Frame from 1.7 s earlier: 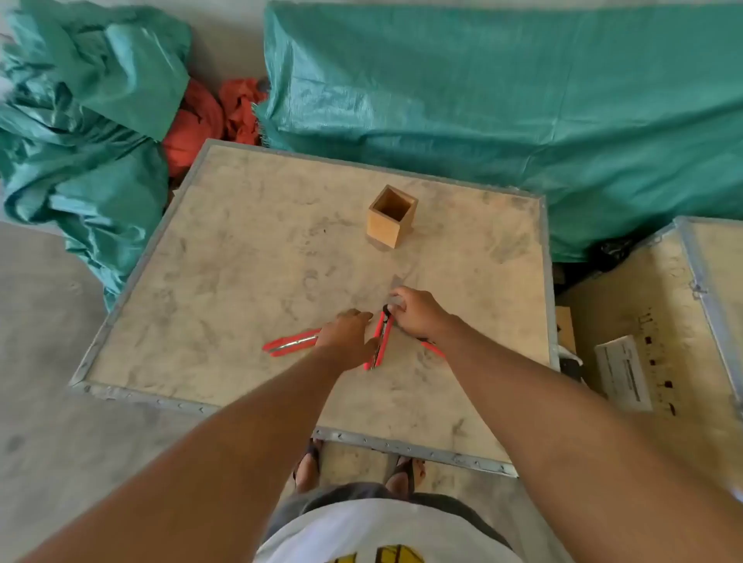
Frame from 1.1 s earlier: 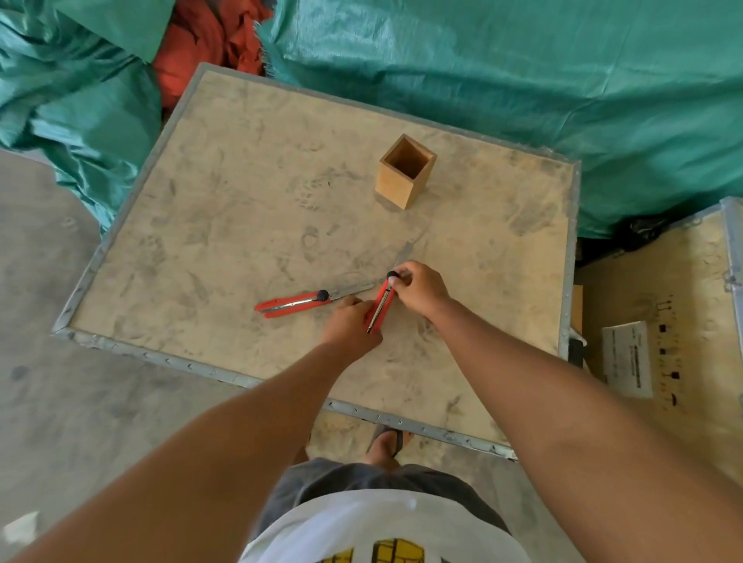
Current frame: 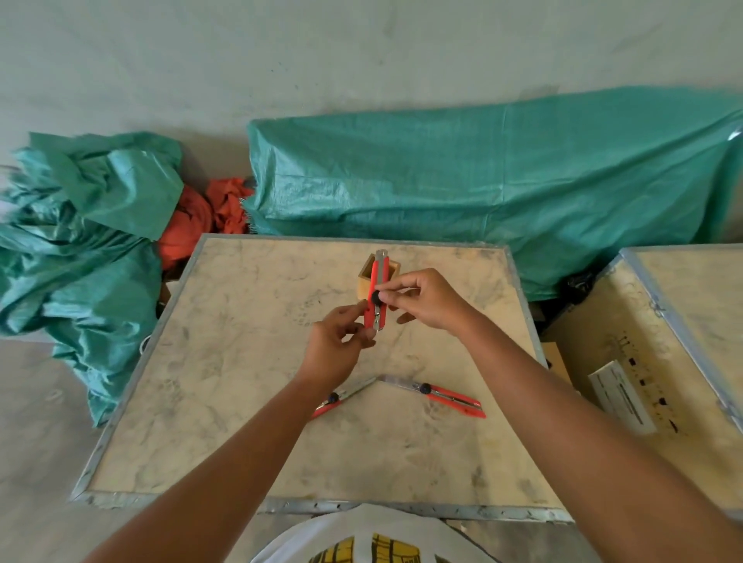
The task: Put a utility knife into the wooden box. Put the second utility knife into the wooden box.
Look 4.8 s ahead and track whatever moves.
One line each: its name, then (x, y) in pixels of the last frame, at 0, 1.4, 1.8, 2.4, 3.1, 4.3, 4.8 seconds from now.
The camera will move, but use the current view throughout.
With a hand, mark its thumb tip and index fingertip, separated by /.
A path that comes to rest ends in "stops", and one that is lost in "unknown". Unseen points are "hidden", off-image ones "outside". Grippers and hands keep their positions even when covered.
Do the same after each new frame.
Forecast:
red utility knife: (378, 290) (396, 260) (399, 233) (384, 264) stops
red utility knife: (324, 406) (324, 406) (324, 406) (324, 406) (324, 406) (345, 372) (413, 299)
left hand: (368, 331)/(368, 303) (388, 304)/(390, 273) (384, 270)/(376, 249) (374, 287)/(361, 266) (325, 343)/(324, 335) (327, 408)/(330, 377) (407, 345)/(399, 314)
right hand: (383, 297)/(377, 288) (393, 270)/(395, 267) (405, 241)/(399, 229) (393, 264)/(388, 254) (352, 329)/(350, 316) (359, 351)/(360, 343) (418, 301)/(407, 289)

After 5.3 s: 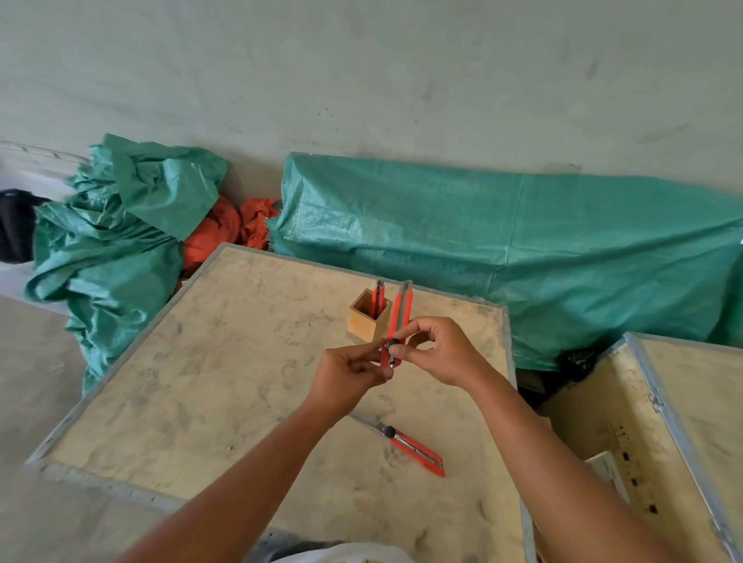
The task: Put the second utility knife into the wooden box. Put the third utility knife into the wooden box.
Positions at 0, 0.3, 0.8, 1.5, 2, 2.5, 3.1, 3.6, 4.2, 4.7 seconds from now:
red utility knife: (397, 325) (381, 319) (371, 308) (391, 279) (379, 298) stops
red utility knife: (413, 448) (413, 448) (413, 448) (413, 448) (413, 448) (413, 448) (413, 448) (415, 459) (404, 416) (368, 338)
left hand: (389, 374)/(386, 343) (366, 369)/(365, 337) (347, 357)/(352, 326) (372, 308)/(359, 282) (370, 316)/(370, 304) (365, 314)/(359, 298) (378, 413)/(378, 398) (379, 423)/(379, 418) (364, 359)/(366, 350) (349, 366)/(355, 346)
right hand: (391, 349)/(391, 339) (370, 346)/(372, 337) (349, 328)/(361, 326) (389, 283)/(385, 271) (380, 303)/(374, 293) (390, 310)/(384, 302) (404, 423)/(396, 415) (399, 443)/(392, 436) (388, 391)/(386, 383) (378, 316)/(382, 307)

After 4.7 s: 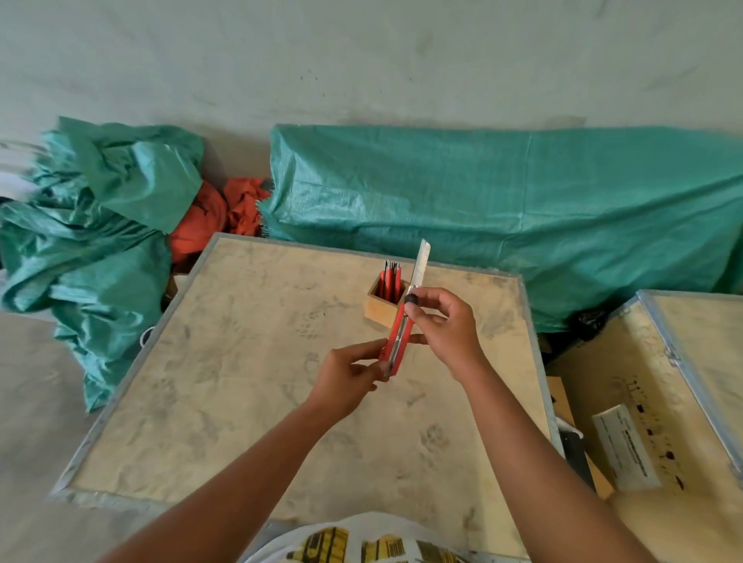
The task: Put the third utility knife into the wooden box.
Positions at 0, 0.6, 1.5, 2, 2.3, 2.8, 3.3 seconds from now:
red utility knife: (401, 332) (383, 296) (407, 250) (414, 253) (416, 253) (414, 258) (400, 280)
left hand: (385, 364)/(388, 341) (364, 333)/(366, 314) (400, 301)/(403, 268) (400, 302)/(403, 269) (399, 297)/(404, 267) (393, 288)/(375, 265) (397, 303)/(385, 278)
right hand: (410, 309)/(413, 297) (387, 306)/(384, 294) (399, 275)/(412, 268) (416, 252)/(420, 249) (427, 254)/(421, 234) (419, 264)/(415, 252) (401, 287)/(398, 278)

